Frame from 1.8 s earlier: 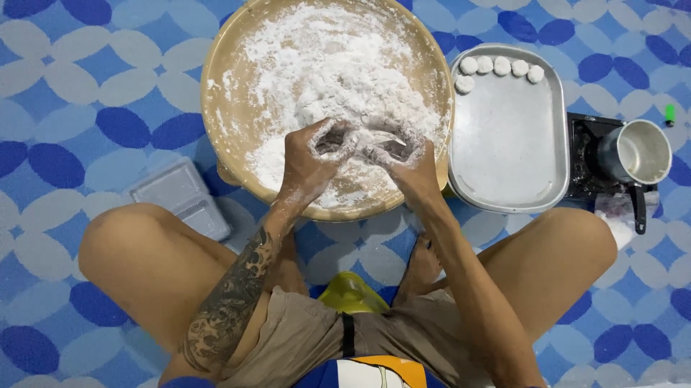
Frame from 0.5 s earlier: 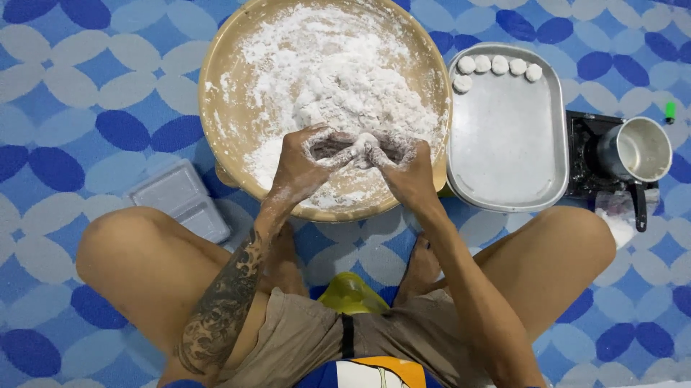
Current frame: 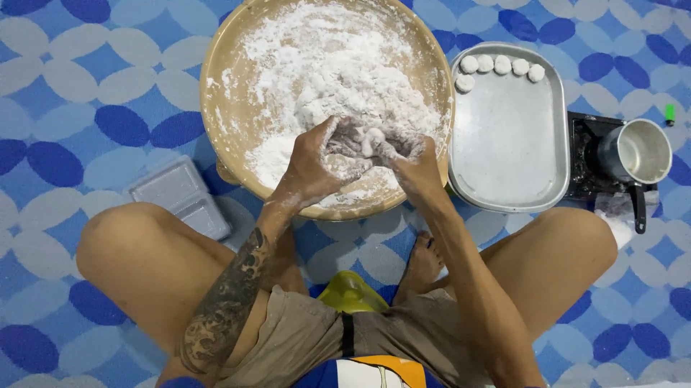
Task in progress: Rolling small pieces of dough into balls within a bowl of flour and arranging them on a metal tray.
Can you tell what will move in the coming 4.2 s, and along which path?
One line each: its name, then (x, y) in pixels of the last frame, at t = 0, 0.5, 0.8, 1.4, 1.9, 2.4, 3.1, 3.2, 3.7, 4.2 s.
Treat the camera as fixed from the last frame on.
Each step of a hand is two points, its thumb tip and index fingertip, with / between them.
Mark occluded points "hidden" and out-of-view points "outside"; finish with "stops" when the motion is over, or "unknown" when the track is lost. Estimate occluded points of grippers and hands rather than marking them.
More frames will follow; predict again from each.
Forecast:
small white dough ball: (373, 140) (363, 145) (363, 146) (365, 152) (364, 146) (361, 139) (358, 144) (356, 141) (364, 145) (366, 147)
left hand: (354, 162)/(344, 131) (356, 149)/(344, 136) (351, 145)/(347, 141) (353, 151)/(342, 143) (349, 165)/(342, 140) (341, 147)/(337, 128) (352, 153)/(342, 133) (342, 141)/(337, 130) (358, 151)/(350, 138) (345, 159)/(339, 142)
right hand: (385, 157)/(410, 140) (387, 160)/(396, 146) (382, 152)/(380, 149) (384, 159)/(396, 143) (384, 154)/(407, 140) (376, 152)/(388, 131) (382, 160)/(392, 137) (371, 147)/(362, 132) (365, 151)/(398, 136) (379, 150)/(390, 135)

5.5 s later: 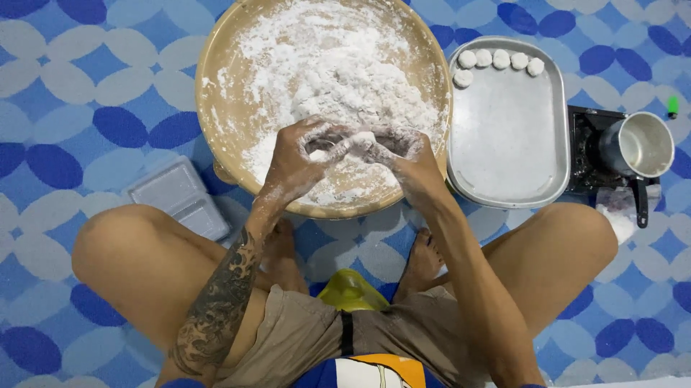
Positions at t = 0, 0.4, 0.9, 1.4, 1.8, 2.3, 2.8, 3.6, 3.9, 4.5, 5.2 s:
small white dough ball: (363, 142) (363, 142) (362, 140) (356, 143) (359, 138) (362, 136) (361, 130) (346, 165) (342, 162) (334, 157) (333, 167)
left hand: (344, 146)/(337, 131) (342, 149)/(337, 131) (348, 144)/(346, 132) (346, 139)/(344, 123) (343, 147)/(336, 131) (347, 141)/(339, 126) (345, 151)/(331, 131) (303, 152)/(298, 136) (301, 153)/(296, 142) (304, 147)/(302, 141) (298, 154)/(292, 139)
right hand: (371, 148)/(384, 124) (368, 149)/(405, 120) (378, 154)/(383, 138) (387, 164)/(399, 139) (373, 156)/(391, 133) (391, 146)/(399, 138) (381, 161)/(389, 134) (349, 180)/(347, 169) (342, 181)/(339, 163) (354, 158)/(380, 140) (340, 182)/(334, 171)

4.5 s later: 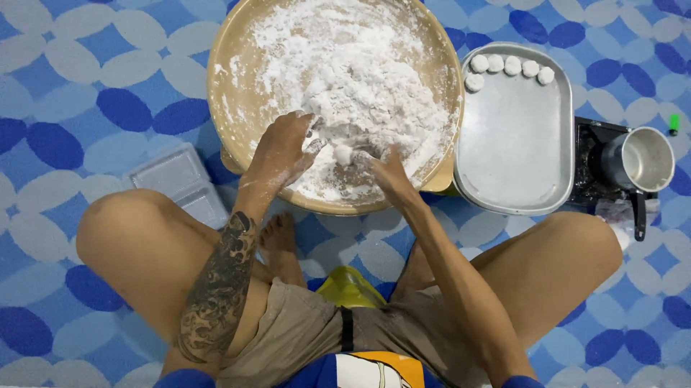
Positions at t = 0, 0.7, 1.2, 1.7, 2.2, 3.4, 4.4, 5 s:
small white dough ball: (343, 154) (341, 163) (347, 162) (342, 163) hidden (341, 164) (359, 134) (376, 130)
left hand: (315, 142)/(314, 136) (308, 148)/(302, 133) (314, 150)/(309, 129) (312, 152)/(307, 130) (308, 152)/(305, 129) (305, 157)/(306, 139) (351, 139)/(344, 126) (357, 139)/(352, 135)
right hand: (363, 156)/(389, 140) (346, 180)/(341, 168) (349, 177)/(352, 162) (349, 184)/(347, 157) (353, 179)/(347, 159) (355, 180)/(352, 159) (378, 146)/(384, 133) (390, 155)/(401, 133)

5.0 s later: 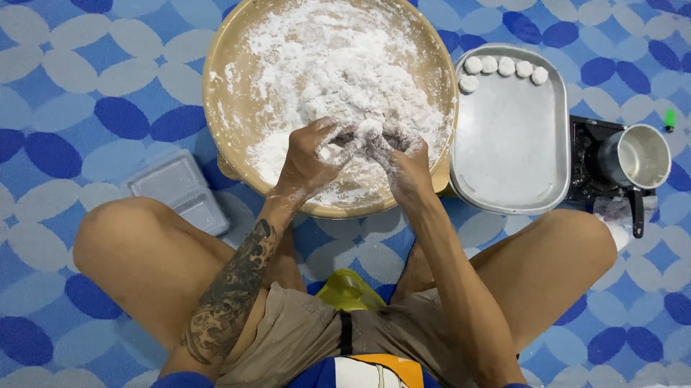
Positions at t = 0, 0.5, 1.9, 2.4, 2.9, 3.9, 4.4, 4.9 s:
small white dough ball: (369, 131) (371, 130) (365, 136) (364, 135) (370, 135) (359, 151) (363, 138) (366, 139)
left hand: (351, 142)/(345, 137) (359, 142)/(349, 146) (346, 142)/(336, 130) (338, 142)/(327, 123) (343, 147)/(337, 127) (316, 146)/(304, 134) (348, 143)/(344, 129) (354, 137)/(350, 132)
right hand: (385, 156)/(396, 134) (389, 150)/(418, 140) (375, 153)/(399, 141) (383, 156)/(392, 143) (385, 155)/(408, 135) (362, 162)/(373, 141) (382, 154)/(405, 135) (382, 154)/(404, 136)

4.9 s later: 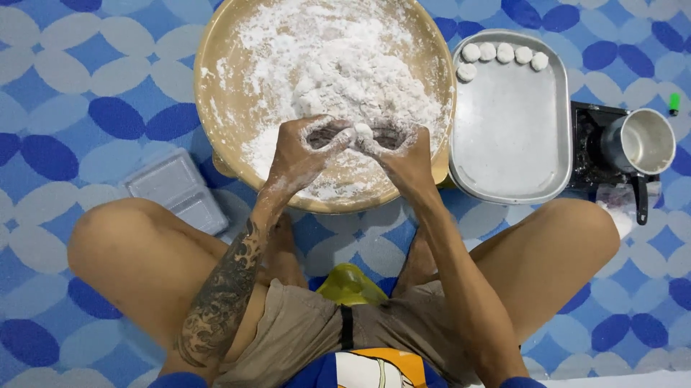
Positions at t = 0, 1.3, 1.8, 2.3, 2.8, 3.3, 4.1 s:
left hand: (348, 132)/(344, 127) (343, 135)/(338, 121) (337, 131)/(331, 127) (344, 143)/(300, 111) (345, 135)/(337, 124) stops

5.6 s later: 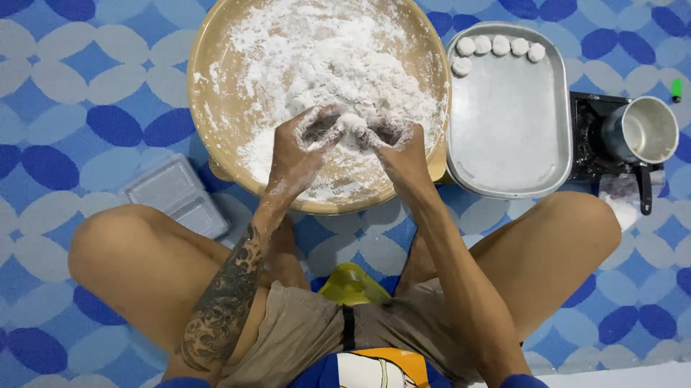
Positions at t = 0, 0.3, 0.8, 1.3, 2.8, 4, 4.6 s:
right hand: (371, 142)/(386, 120) (382, 128)/(408, 117) (372, 142)/(414, 121) (360, 148)/(400, 111) (374, 140)/(419, 120) (372, 141)/(391, 116) (374, 132)/(395, 107)

